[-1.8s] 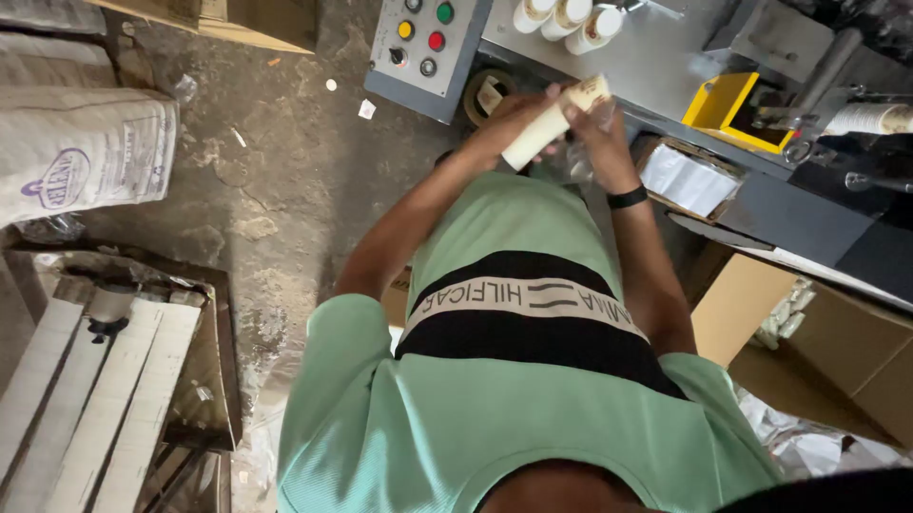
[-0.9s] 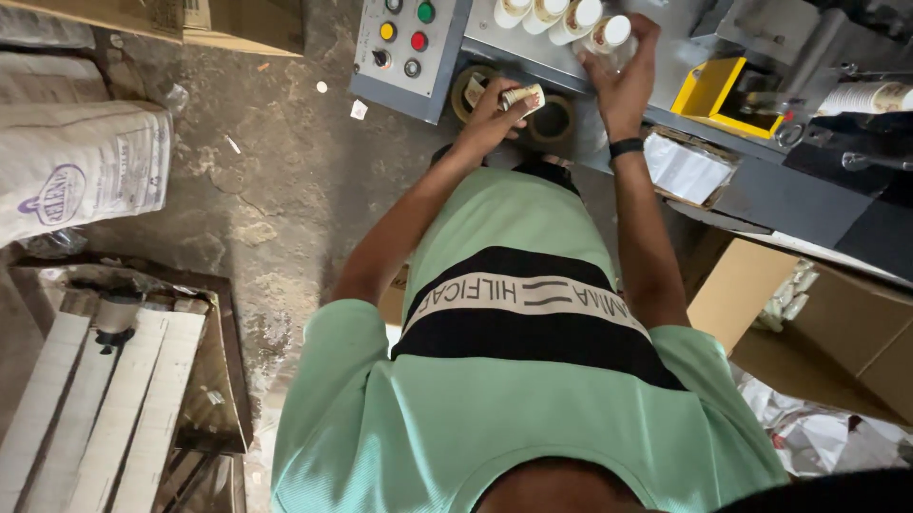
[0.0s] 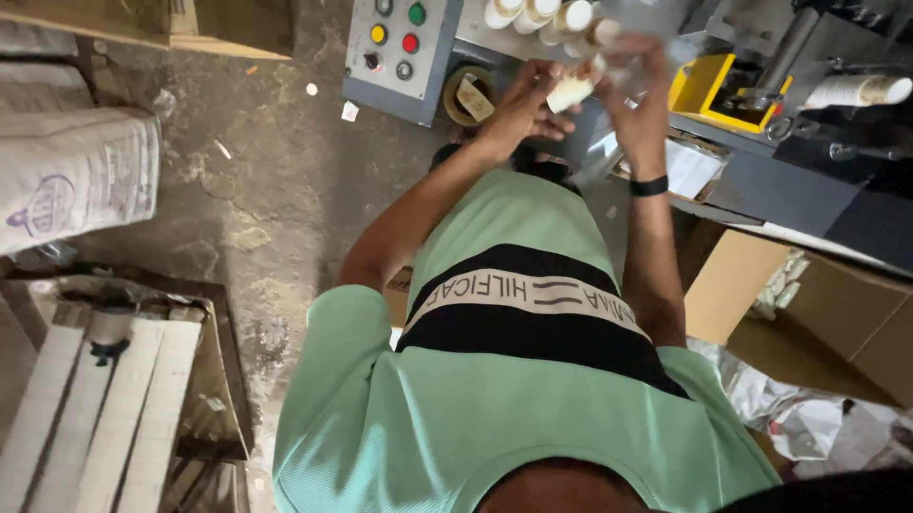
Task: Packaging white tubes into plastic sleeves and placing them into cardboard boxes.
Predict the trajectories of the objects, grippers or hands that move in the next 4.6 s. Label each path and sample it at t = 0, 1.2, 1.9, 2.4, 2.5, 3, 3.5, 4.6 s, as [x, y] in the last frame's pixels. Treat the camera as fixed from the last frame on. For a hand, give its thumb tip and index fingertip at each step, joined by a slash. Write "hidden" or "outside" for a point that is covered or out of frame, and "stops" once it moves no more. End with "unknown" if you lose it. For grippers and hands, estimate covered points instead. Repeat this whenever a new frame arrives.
short stack of paper cups: [571, 93] [828, 106] [760, 111] hidden hidden hidden [839, 91] [839, 91]
stack of white paper cups: [856, 91] [856, 91] [856, 91] outside outside outside [850, 165] [631, 45]
clear plastic sleeve: [605, 143] [793, 164] [748, 172] [880, 174] [874, 175] [865, 181] [885, 237] [636, 171]
left hand: [551, 71]/[561, 71] [680, 169]/[665, 170] [680, 190]/[664, 186] [751, 181]/[734, 172] [749, 183]/[731, 173] [746, 185]/[726, 169] [779, 174]/[764, 184] [608, 106]/[613, 128]
right hand: [596, 82]/[624, 54] [831, 104]/[866, 91] [761, 119]/[798, 98] outside [907, 103]/outside [886, 126]/outside [903, 173]/[899, 136] [618, 131]/[615, 103]

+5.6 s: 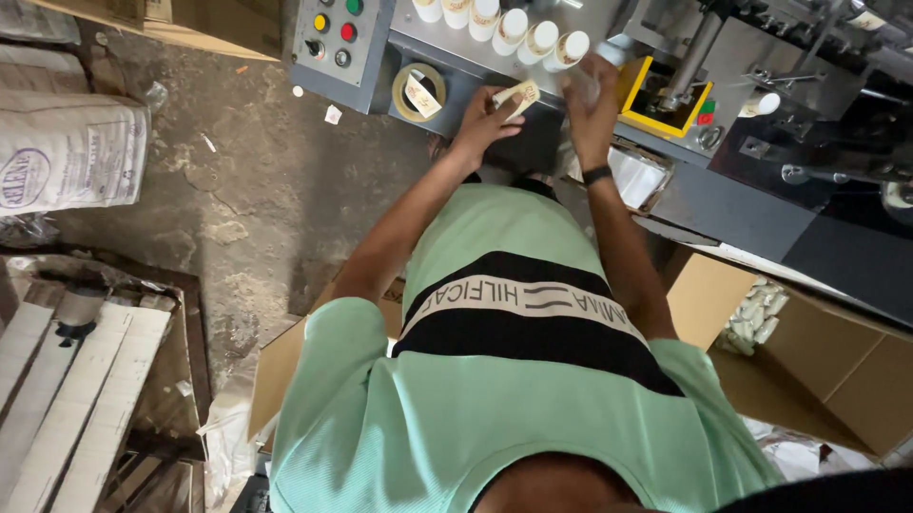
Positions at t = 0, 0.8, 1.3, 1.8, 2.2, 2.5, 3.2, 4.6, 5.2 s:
stack of white paper cups: [568, 51] [568, 51] [568, 51] [568, 51] [568, 51] [568, 51] [568, 51] [658, 212] hidden
short stack of paper cups: [516, 98] [587, 153] [780, 106] [781, 114] stops
clear plastic sleeve: [582, 94] [598, 204] [695, 185] [659, 174] [583, 152] [584, 137] [571, 120] [665, 201] hidden
left hand: [516, 97]/[509, 93] [561, 127]/[564, 128] [568, 111]/[569, 133] [639, 169]/[641, 153] [583, 137]/[583, 139] [564, 157]/[569, 152] [562, 143]/[560, 129] [653, 164]/[653, 158] [672, 219]/[668, 223]
right hand: [564, 82]/[589, 57] [576, 163]/[585, 148] [769, 98]/[796, 104] [639, 181]/[703, 124] [597, 177]/[607, 167] [597, 188]/[608, 163] [587, 156]/[581, 144] [674, 195]/[701, 169] [691, 253]/[730, 203]

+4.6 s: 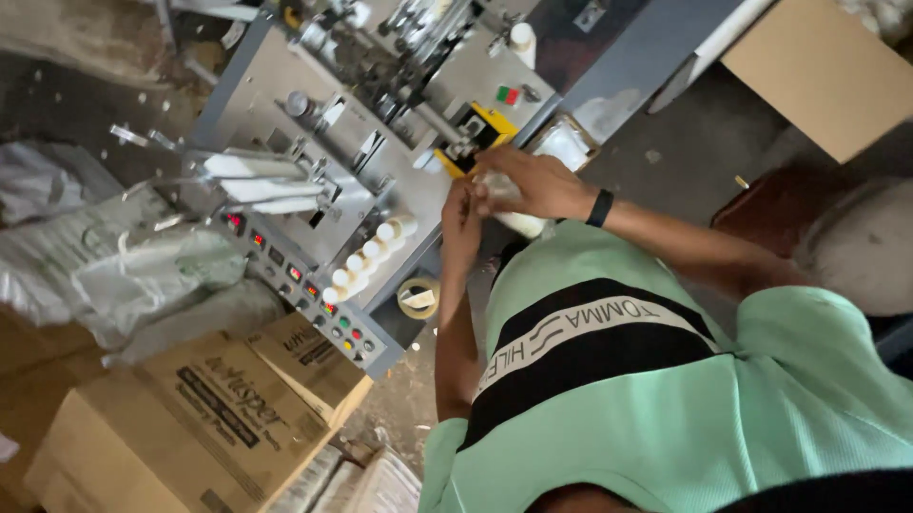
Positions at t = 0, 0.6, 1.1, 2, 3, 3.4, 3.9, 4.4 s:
stack of white paper cups: [395, 229] [395, 229] [395, 229] [395, 229] [454, 269] [519, 202] hidden hidden
clear plastic sleeve: hidden [558, 171] [517, 159] [383, 248] [448, 266] [516, 201] hidden hidden
clear plastic sleeve: hidden hidden hidden hidden hidden hidden [547, 171] [527, 156]
left hand: [478, 196]/[479, 190] [550, 177]/[556, 179] [361, 262]/[368, 262] [411, 269]/[397, 266] [425, 249]/[408, 228] [494, 208]/[494, 200] [563, 175]/[560, 165] [405, 244]/[399, 239]
right hand: [487, 210]/[480, 177] [571, 189]/[531, 147] [501, 162]/[510, 155] [410, 237]/[395, 240] [426, 240]/[421, 236] [514, 209]/[494, 176] [579, 187]/[546, 142] [508, 171]/[510, 163]

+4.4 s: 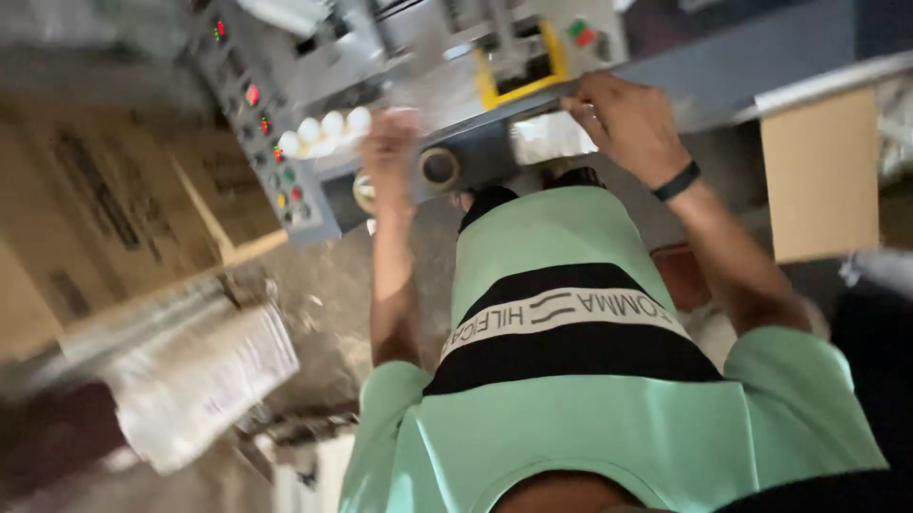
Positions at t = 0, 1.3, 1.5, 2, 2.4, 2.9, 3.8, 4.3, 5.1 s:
stack of white paper cups: [361, 123] [361, 123] [360, 118] [420, 157] [446, 161] [550, 152] hidden hidden hidden
clear plastic sleeve: [588, 114] [381, 163] [357, 98] [407, 156] [414, 161] [548, 153] hidden hidden hidden
clear plastic sleeve: hidden hidden hidden hidden hidden hidden [502, 137] [396, 169] [319, 100]
left hand: [412, 133]/[408, 124] [379, 177]/[377, 172] [355, 149]/[331, 137] [396, 173]/[379, 153] [402, 148]/[408, 120] [525, 160]/[529, 147] [491, 145]/[477, 154] [392, 172]/[374, 161] [330, 160]/[320, 143]
right hand: [560, 119]/[566, 111] [395, 188]/[395, 179] [362, 101]/[362, 92] [401, 169]/[404, 157] [385, 147]/[381, 137] [543, 181]/[539, 124] [486, 183]/[500, 154] [401, 180]/[410, 177] [333, 104]/[328, 97]

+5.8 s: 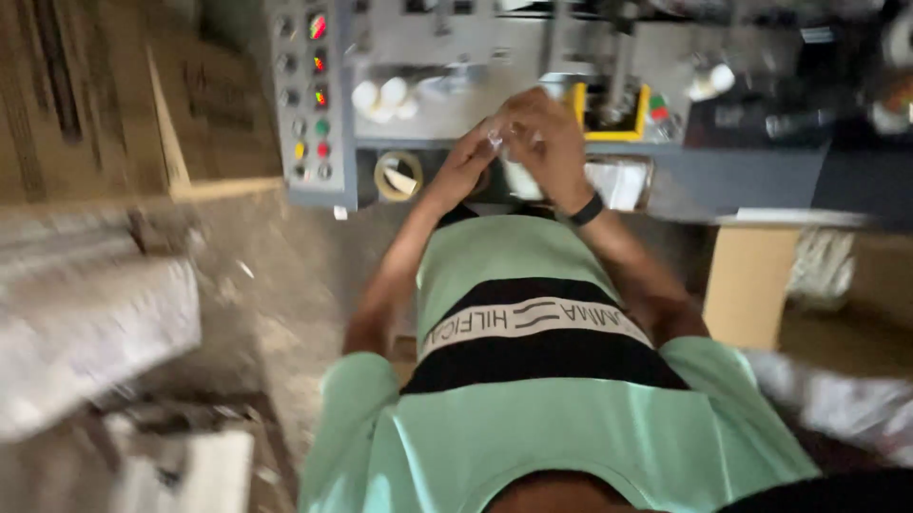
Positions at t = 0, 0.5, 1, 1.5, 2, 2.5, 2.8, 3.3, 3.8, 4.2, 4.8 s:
stack of white paper cups: [519, 174] [642, 198] hidden hidden hidden hidden hidden hidden hidden hidden hidden
stack of white paper cups: hidden hidden hidden hidden [809, 111] [697, 96] [700, 127] [670, 93] [554, 55] [517, 69] [443, 97]
clear plastic sleeve: [514, 160] [671, 195] hidden hidden hidden hidden hidden hidden hidden hidden hidden
left hand: [493, 151]/[507, 129] [682, 162]/[684, 160] [748, 192]/[739, 182] [821, 136]/[818, 116] [786, 86]/[779, 92] [747, 127]/[726, 86] [766, 135]/[775, 91] [739, 52]/[729, 18] [523, 134]/[534, 100] [426, 192]/[449, 159] [347, 182]/[358, 164]
right hand: [498, 145]/[495, 130] [667, 190]/[701, 141] unknown

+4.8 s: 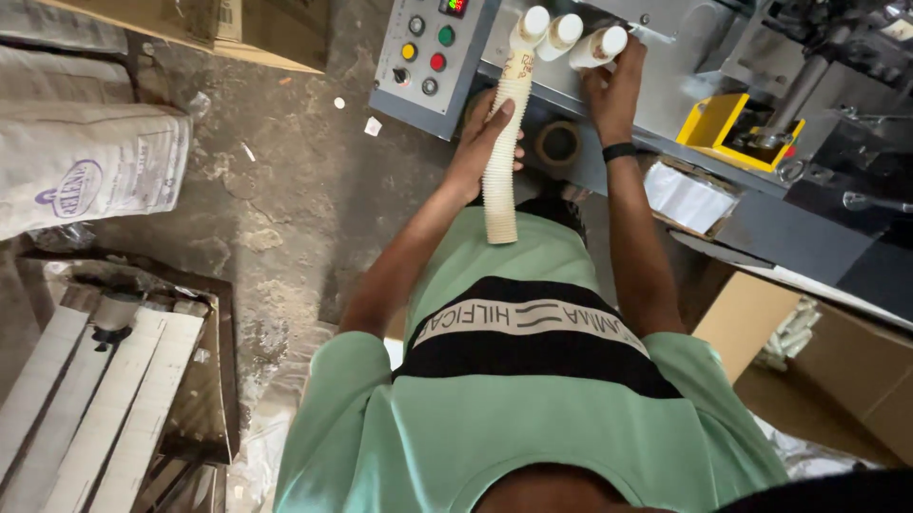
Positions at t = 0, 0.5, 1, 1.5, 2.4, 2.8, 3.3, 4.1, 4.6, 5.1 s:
stack of white paper cups: [514, 88] [533, 82] [605, 111] [655, 68] [630, 65] [612, 64] stops
stack of white paper cups: [496, 178] [508, 175] [550, 180] [531, 155] [565, 125] [556, 133] [654, 107] [633, 81] stops
short stack of paper cups: hidden hidden hidden hidden hidden hidden [562, 131] [592, 151] [679, 196] [722, 210]
left hand: [508, 105]/[507, 88] [526, 102]/[524, 82] [555, 154]/[559, 124] [538, 144]/[545, 131] [553, 151]/[563, 101] [540, 129]/[547, 116] [555, 126]/[554, 113] [586, 120]/[596, 136] [593, 109]/[630, 65] [629, 150]/[631, 104]
right hand: [584, 66]/[620, 29] [576, 64]/[614, 28] [652, 42]/[630, 46] [621, 76]/[691, 51] [623, 74]/[651, 56] [602, 107]/[617, 90] [609, 117]/[643, 94] [587, 152]/[589, 136] [683, 194]/[683, 184] [712, 206]/[741, 201]

